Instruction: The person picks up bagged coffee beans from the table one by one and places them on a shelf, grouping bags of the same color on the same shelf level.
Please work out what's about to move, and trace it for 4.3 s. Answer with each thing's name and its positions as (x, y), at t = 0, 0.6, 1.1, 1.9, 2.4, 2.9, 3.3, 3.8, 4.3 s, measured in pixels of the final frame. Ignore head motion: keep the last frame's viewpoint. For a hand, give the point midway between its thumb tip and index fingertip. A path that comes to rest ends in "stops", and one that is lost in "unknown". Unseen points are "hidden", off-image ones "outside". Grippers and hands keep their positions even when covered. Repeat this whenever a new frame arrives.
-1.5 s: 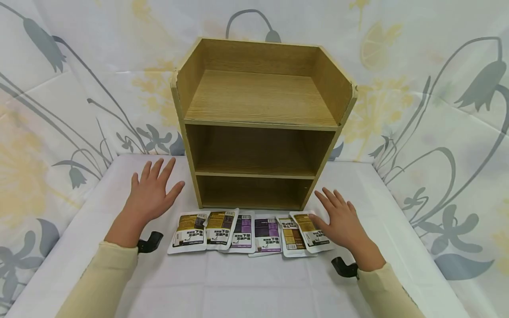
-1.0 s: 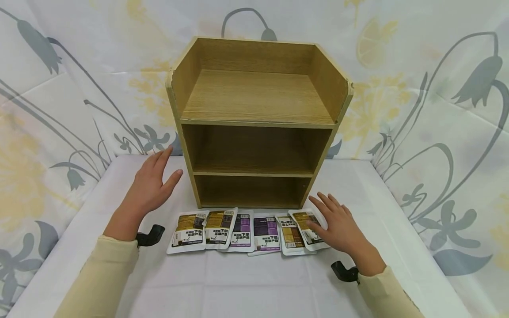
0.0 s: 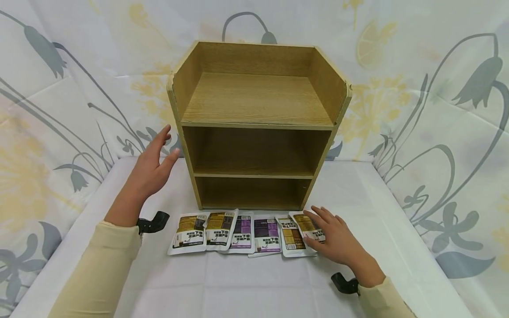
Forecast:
yellow and white coffee bag: (309, 230) (309, 230) (309, 230) (308, 231) (308, 232) (308, 229) (308, 224) (304, 218) (304, 210)
left hand: (178, 138) (181, 127) (183, 114) (189, 104) stops
right hand: (306, 225) (305, 230) (304, 233) (303, 237) (303, 238) (309, 233) (310, 225) (310, 220) (312, 214)

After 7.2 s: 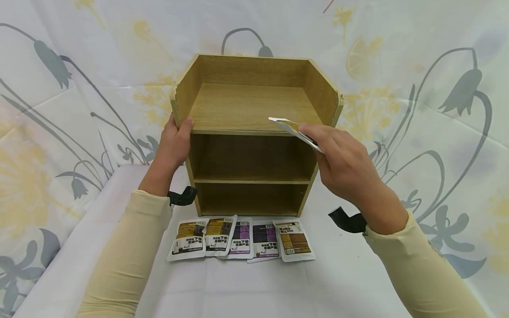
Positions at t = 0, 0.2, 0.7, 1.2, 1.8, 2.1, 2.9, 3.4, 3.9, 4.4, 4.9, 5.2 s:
yellow and white coffee bag: (297, 133) (295, 129) (288, 124) (287, 120) (288, 113) (289, 111) stops
right hand: (310, 137) (308, 133) (299, 127) (290, 123) (282, 116) (280, 115) (279, 119) (284, 137) (289, 160) (288, 186) (286, 207) (283, 217)

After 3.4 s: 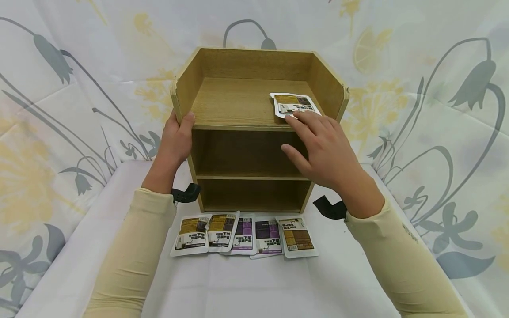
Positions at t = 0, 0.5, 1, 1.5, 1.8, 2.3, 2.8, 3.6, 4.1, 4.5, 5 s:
yellow and brown coffee bag: (297, 238) (297, 238) (297, 238) (297, 238) (297, 238) (297, 238) (297, 238) (295, 236) (296, 232) (296, 224) (291, 213)
right hand: (287, 133) (292, 157) (291, 183) (289, 205) (286, 214) (285, 227) (286, 236) (290, 239) (291, 230) (293, 223) (291, 213)

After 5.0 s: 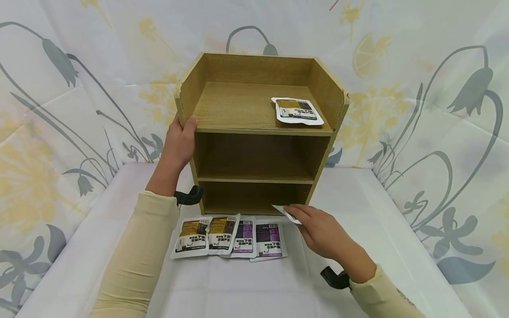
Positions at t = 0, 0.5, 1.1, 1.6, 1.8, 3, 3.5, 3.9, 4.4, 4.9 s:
yellow and brown coffee bag: (292, 215) (287, 204) (281, 192) (278, 177) (275, 171) (256, 143) (250, 136) (244, 131) (239, 125) (236, 116)
right hand: (292, 216) (292, 206) (289, 194) (284, 180) (281, 173) (261, 145) (251, 139) (243, 135) (239, 131) (231, 122)

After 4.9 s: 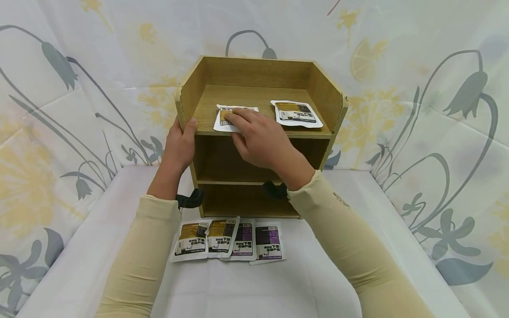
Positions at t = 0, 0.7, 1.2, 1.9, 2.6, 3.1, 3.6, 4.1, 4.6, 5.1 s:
right hand: (231, 125) (225, 117) (225, 117) (236, 139) (243, 168) (251, 187) (255, 206) (256, 220) (258, 234) (259, 242)

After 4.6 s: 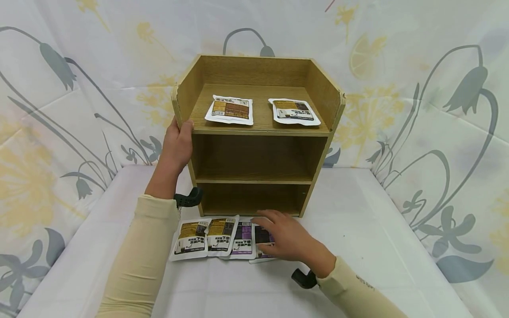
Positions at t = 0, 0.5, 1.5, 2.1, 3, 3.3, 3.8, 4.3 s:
purple and white coffee bag: (266, 240) (266, 240) (267, 240) (270, 242) (273, 235) (274, 230) (272, 219) (273, 209)
right hand: (257, 233) (258, 241) (260, 247) (266, 247) (277, 234) (278, 230) (280, 220) (284, 210)

